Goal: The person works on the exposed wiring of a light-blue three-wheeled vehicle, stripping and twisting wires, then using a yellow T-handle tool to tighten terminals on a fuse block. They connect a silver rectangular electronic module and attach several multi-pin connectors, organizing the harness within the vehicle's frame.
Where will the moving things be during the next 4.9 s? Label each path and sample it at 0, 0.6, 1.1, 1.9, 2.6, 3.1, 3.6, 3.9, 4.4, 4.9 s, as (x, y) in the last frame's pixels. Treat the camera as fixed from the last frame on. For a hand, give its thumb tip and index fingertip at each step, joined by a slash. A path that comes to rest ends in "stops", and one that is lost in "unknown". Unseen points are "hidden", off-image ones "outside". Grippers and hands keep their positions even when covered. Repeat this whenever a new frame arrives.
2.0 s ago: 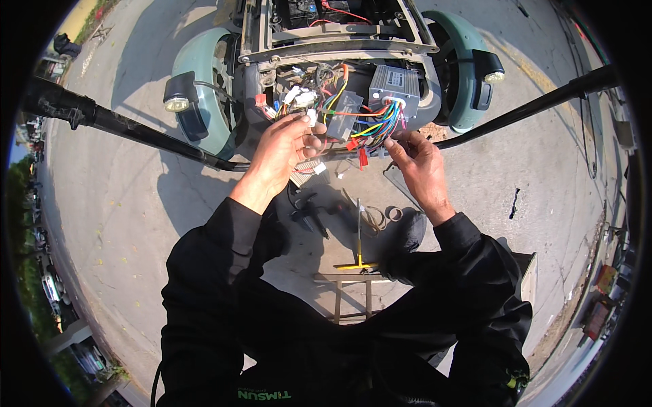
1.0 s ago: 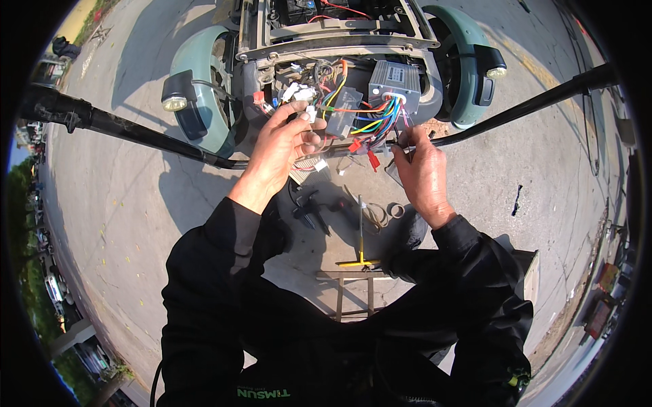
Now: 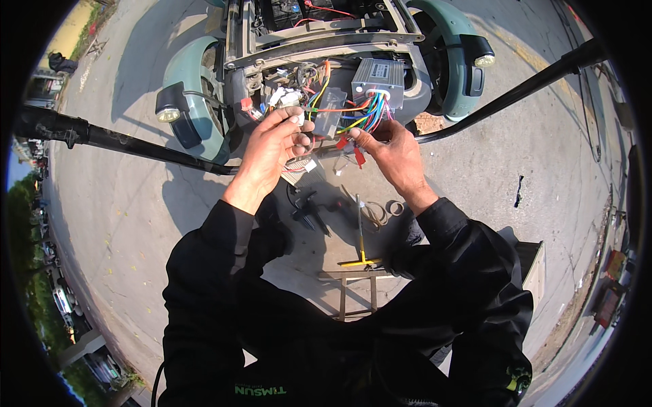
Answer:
multicolored controller wire bundle with plugs: (367, 120) (375, 131) (378, 131) (383, 131) (375, 129) (376, 127) (376, 122) (376, 123) (374, 120) (382, 127)
white vehicle harness connector: (298, 118) (299, 117) (300, 117) (300, 117) (303, 116) (305, 114) (313, 118) (311, 116) (306, 112) (305, 112)
white controller plug: hidden hidden hidden hidden (343, 151) (343, 152) (326, 130) (324, 124) (325, 118) (323, 118)
left hand: (295, 121)/(301, 112) (296, 120)/(303, 110) (297, 121)/(303, 110) (297, 119)/(305, 110) (295, 118)/(305, 109) (302, 120)/(302, 108) (312, 125)/(315, 111) (312, 125)/(315, 112) (318, 117)/(317, 106) (320, 118)/(317, 105)
right hand: (358, 133)/(372, 135) (376, 152)/(367, 136) (382, 157)/(370, 139) (376, 139)/(371, 141) (370, 134)/(362, 136) (370, 133)/(363, 137) (362, 128)/(352, 129) (364, 127)/(351, 127) (359, 125)/(349, 125) (385, 152)/(412, 159)

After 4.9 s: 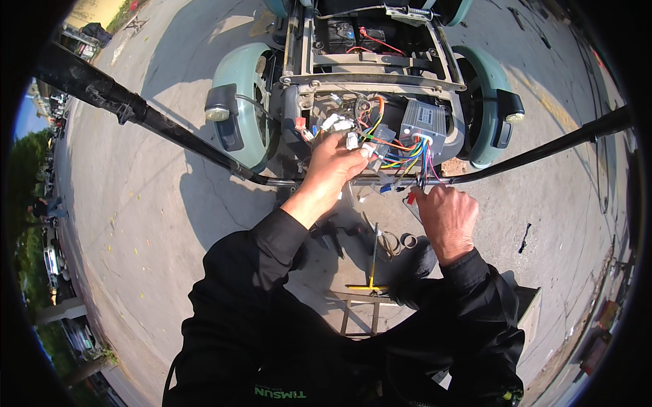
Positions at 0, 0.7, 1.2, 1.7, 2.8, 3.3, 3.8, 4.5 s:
multicolored controller wire bundle with plugs: (416, 166) (422, 147) stops
white vehicle harness connector: (352, 140) (345, 128) (346, 138) (361, 137) (372, 145) (373, 141) (367, 142) (367, 139)
white controller plug: (368, 150) (369, 150) hidden hidden (381, 145) (382, 145) stops
left hand: (366, 150)/(363, 136) (348, 135)/(362, 136) (340, 141)/(351, 134) (360, 138)/(359, 127) (372, 148)/(377, 139) (371, 140)/(370, 129) (373, 150)/(359, 124) (374, 142)/(370, 128)
right hand: (417, 190)/(439, 199) (373, 160)/(372, 144) (382, 169)/(382, 152) (384, 151)/(389, 134) (389, 154)/(394, 134) (391, 163)/(398, 136) (390, 156)/(392, 144) (391, 155)/(393, 148)

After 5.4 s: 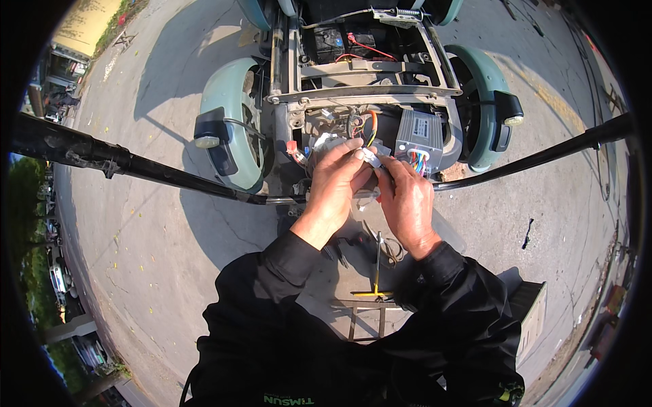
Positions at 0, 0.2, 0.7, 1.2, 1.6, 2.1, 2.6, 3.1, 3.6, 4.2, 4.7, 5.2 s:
left hand: (358, 153)/(361, 141) (362, 156)/(362, 143) (363, 152)/(364, 143) (363, 150)/(367, 146) (359, 147)/(367, 149) (356, 142)/(367, 148) (339, 150)/(344, 142) (299, 264)/(268, 277) (282, 385)/(275, 400) (369, 255)/(365, 243) (319, 158)/(318, 153) (233, 126)/(241, 121)
right hand: (383, 173)/(383, 159) (381, 170)/(381, 157) (374, 168)/(379, 156) (374, 165)/(378, 155) (371, 164)/(375, 156) (367, 164)/(370, 158) (463, 155)/(471, 130) (493, 175)/(490, 167) (446, 215)/(448, 212) (468, 229)/(469, 225) (436, 244)/(438, 243) (443, 214)/(444, 211)

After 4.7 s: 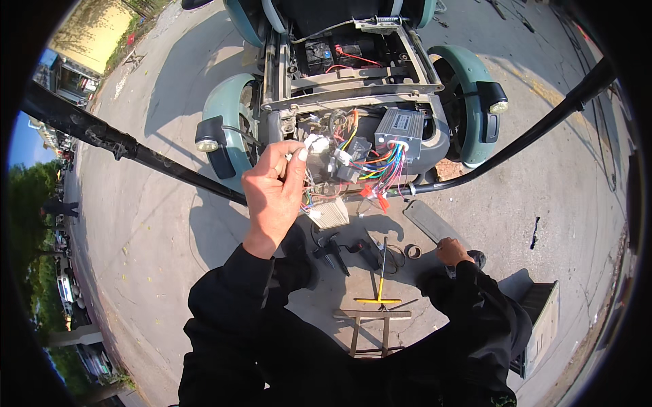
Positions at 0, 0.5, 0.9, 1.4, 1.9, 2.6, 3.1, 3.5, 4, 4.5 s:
left hand: (302, 152)/(301, 148) (227, 127)/(235, 124) (226, 135)/(225, 131) (184, 149)/(173, 147) (174, 135)/(171, 140) (180, 149)/(179, 151) (143, 157)/(155, 162) (145, 166)/(156, 178) (138, 167)/(164, 191) (142, 173)/(161, 185)
right hand: (439, 249)/(441, 248) (441, 215)/(443, 212) (453, 203)/(453, 199) (460, 215)/(464, 198) (477, 212)/(481, 196) (439, 229)/(442, 209) (422, 143)/(423, 145) (382, 47)/(379, 46) (372, 59)/(366, 63) (370, 64)/(361, 62)

